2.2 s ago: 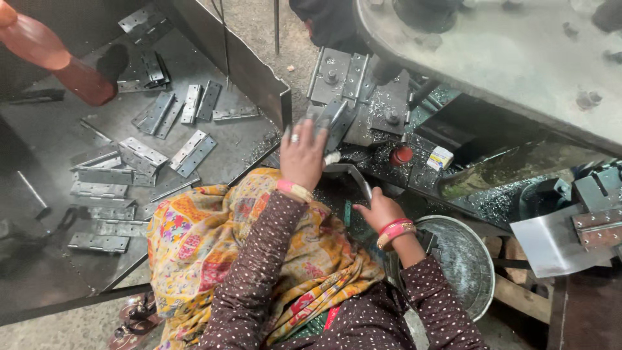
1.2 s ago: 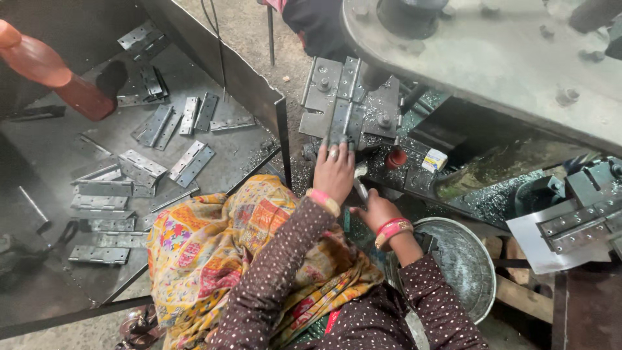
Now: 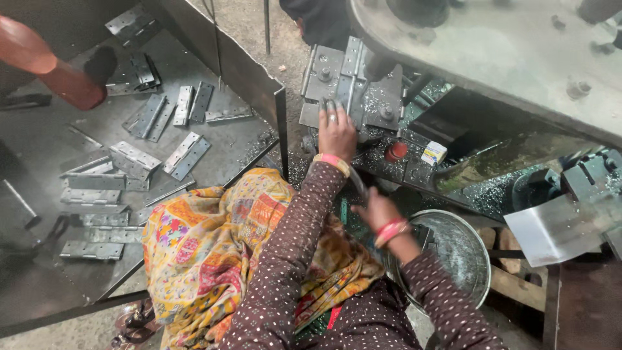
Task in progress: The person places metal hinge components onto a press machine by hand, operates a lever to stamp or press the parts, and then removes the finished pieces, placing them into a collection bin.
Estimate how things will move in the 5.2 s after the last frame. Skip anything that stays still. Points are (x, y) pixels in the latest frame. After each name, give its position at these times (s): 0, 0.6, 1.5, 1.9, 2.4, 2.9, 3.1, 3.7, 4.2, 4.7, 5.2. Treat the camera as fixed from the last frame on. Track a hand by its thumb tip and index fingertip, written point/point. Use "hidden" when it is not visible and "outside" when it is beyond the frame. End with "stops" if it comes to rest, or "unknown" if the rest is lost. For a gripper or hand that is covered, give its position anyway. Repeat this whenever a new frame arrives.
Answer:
steel butt hinge: (350, 99) (355, 87) (353, 80) (353, 125) (347, 114) (342, 109) (353, 111) (352, 112) (351, 109) (348, 99) (353, 85)
left hand: (349, 124)/(342, 111) (349, 118)/(347, 109) (342, 109)/(342, 100) (344, 151)/(343, 139) (364, 119)/(362, 114) (342, 136)/(326, 116) (354, 139)/(345, 127) (344, 144)/(342, 128) (341, 137)/(341, 124) (341, 131)/(339, 115) (346, 118)/(346, 108)
right hand: (353, 208)/(372, 198) (356, 202)/(375, 190) (350, 217)/(366, 209) (377, 177)/(393, 162) (376, 182)/(394, 166) (369, 191)/(382, 173) (366, 190)/(379, 172) (356, 206)/(373, 194) (350, 214)/(367, 202) stops

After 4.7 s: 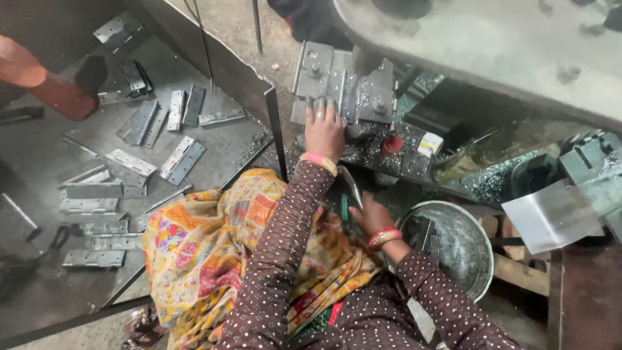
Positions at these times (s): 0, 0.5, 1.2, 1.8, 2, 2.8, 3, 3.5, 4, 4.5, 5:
bent metal lever handle: (353, 188) (353, 187) (356, 188) (351, 182) (348, 177) (349, 174) (347, 176) (353, 174) (356, 179) (350, 192) (353, 186)
steel butt hinge: (342, 94) (347, 81) (351, 73) (339, 68) stops
steel butt hinge: (182, 160) (182, 160) (182, 160) (173, 168) (176, 162) (183, 149) (196, 146) (319, 105) (338, 105) (338, 109) (337, 89)
left hand: (337, 127)/(334, 111) (341, 114)/(341, 104) (341, 104)/(342, 99) (190, 155)/(185, 147) (190, 155)/(187, 151) (183, 149)/(184, 150) (192, 150)/(182, 139) (334, 129)/(315, 112) (337, 129)/(331, 111) (336, 136)/(332, 120) (342, 115)/(334, 101)
right hand: (351, 208)/(364, 199) (351, 208)/(365, 200) (355, 211)/(369, 205) (364, 189)/(374, 170) (362, 188)/(371, 171) (359, 187)/(367, 171) (355, 188)/(363, 173) (358, 188)/(366, 177) (352, 192)/(365, 175) (348, 212)/(361, 201) (352, 207)/(367, 198)

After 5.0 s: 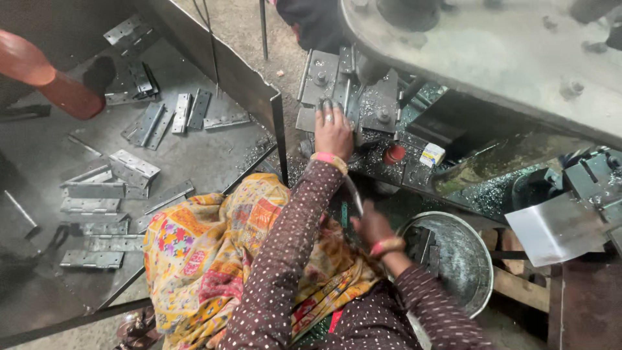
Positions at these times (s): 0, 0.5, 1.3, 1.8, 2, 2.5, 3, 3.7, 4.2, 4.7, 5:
bent metal lever handle: (355, 195) (357, 182) (353, 197) (357, 180) (358, 177) (357, 185) (354, 181) (352, 196) (353, 199) (356, 189) (353, 196)
steel butt hinge: (345, 101) (349, 96) (352, 83) (348, 115) (350, 135) (322, 119) (335, 113) (347, 114) (346, 105) (352, 98) (351, 98)
left hand: (347, 126)/(339, 112) (346, 123)/(342, 111) (344, 112)/(342, 103) (341, 150)/(341, 137) (342, 160)/(341, 147) (357, 128)/(358, 119) (342, 145)/(328, 126) (342, 152)/(337, 132) (342, 130)/(339, 113) (348, 125)/(347, 117) (346, 129)/(344, 122)
right hand: (353, 216)/(368, 208) (354, 207)/(373, 197) (351, 220)/(366, 215) (366, 188)/(384, 169) (369, 189)/(387, 171) (364, 194)/(379, 177) (362, 197)/(374, 179) (348, 223)/(365, 200) (351, 220)/(365, 207) (354, 213)/(371, 202) (349, 222)/(366, 212)

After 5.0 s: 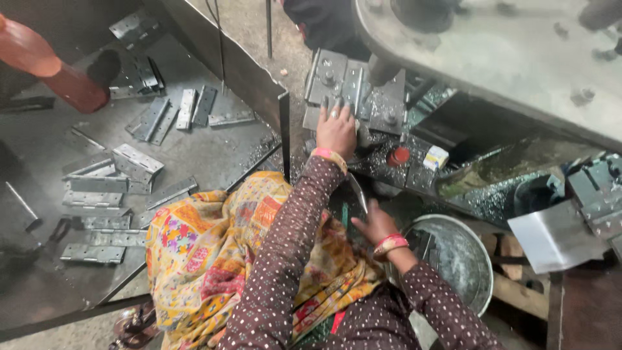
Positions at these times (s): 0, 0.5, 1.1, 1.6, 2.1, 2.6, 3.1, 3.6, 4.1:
bent metal lever handle: (358, 192) (360, 195) (365, 189) (367, 190) (360, 185) (361, 182) (365, 182) (360, 198) (364, 189)
steel butt hinge: (358, 91) (357, 79) stops
steel butt hinge: (186, 109) (186, 109) (170, 111) (158, 127) (176, 116) (265, 109) (358, 130) (361, 121) (358, 105)
left hand: (352, 124)/(350, 116) (351, 110)/(349, 107) (197, 126)/(188, 118) (184, 137)/(169, 121) (183, 129)/(178, 130) (267, 125)/(267, 122) (355, 157)/(345, 144) (349, 153)/(348, 137) (353, 132)/(349, 117)
right hand: (353, 218)/(370, 208) (356, 219)/(371, 215) (378, 187)/(388, 172) (378, 189)/(387, 175) (372, 188)/(380, 175) (372, 191)/(381, 178) (373, 191)/(382, 179) (357, 224)/(373, 207) (361, 209)/(377, 198)

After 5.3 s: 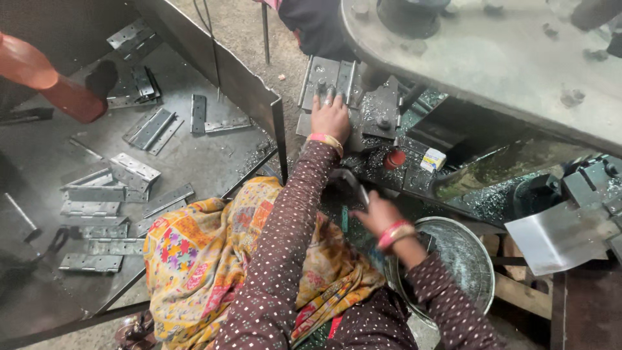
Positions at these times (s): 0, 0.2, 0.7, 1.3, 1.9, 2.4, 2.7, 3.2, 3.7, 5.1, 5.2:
bent metal lever handle: (358, 189) (354, 202) (360, 183) (355, 181) (354, 182) (356, 185) (352, 197) (355, 193) (361, 186) (365, 189) (365, 190)
steel butt hinge: (351, 87) (351, 90) (347, 137) (320, 119) (345, 112) (346, 110) (345, 102) (348, 91) (355, 83) (350, 81) (350, 81)
steel butt hinge: (153, 129) (153, 129) (153, 129) (153, 129) (153, 129) (153, 129) (153, 129) (153, 129) (153, 129) (160, 133) (165, 136)
left hand: (343, 113)/(343, 104) (340, 114)/(341, 105) (344, 159)/(340, 150) (347, 134)/(343, 123) (342, 142)/(338, 123) (341, 138)/(338, 122) (342, 129)/(337, 114) (347, 120)/(344, 111) (344, 111)/(344, 104) (177, 152)/(146, 139) (179, 152)/(149, 142)
right hand: (354, 213)/(373, 203) (349, 224)/(364, 217) (370, 183)/(387, 168) (367, 190)/(381, 173) (361, 197)/(375, 180) (353, 214)/(371, 198) (351, 221)/(366, 210) (352, 217)/(370, 206) (356, 211)/(374, 198) (377, 190)/(386, 179) (375, 188)/(384, 178)

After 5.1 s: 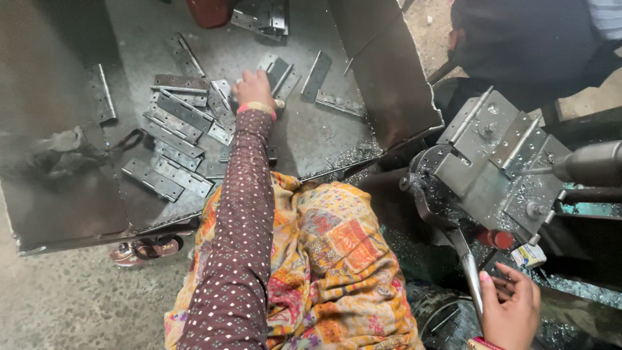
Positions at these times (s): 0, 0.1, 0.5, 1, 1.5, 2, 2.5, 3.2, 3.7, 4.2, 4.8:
bent metal lever handle: (467, 264) (469, 267) (465, 265) (479, 262) (486, 274) (478, 266) (478, 268) (441, 249) (435, 253) (434, 255) (433, 249)
steel butt hinge: (275, 76) (277, 82) (279, 89) (492, 206) (549, 247) (544, 225) (540, 217) (536, 210) (538, 198) (551, 182) (548, 164)
left hand: (281, 104)/(260, 76) (282, 106)/(260, 80) (265, 98)/(265, 94) (441, 185)/(443, 169) (471, 246)/(483, 227) (484, 225)/(483, 206) (478, 217)/(480, 202) (473, 210)/(478, 193) (477, 205)/(478, 187) (484, 192)/(488, 176) (488, 171)/(489, 160)
right hand: (484, 275)/(501, 270) (485, 274)/(501, 269) (478, 277)/(492, 267) (485, 279)/(498, 274) (488, 279)/(499, 275) (483, 277)/(492, 273) (484, 278)/(492, 275) (422, 277)/(448, 271) (416, 278)/(439, 274) stops

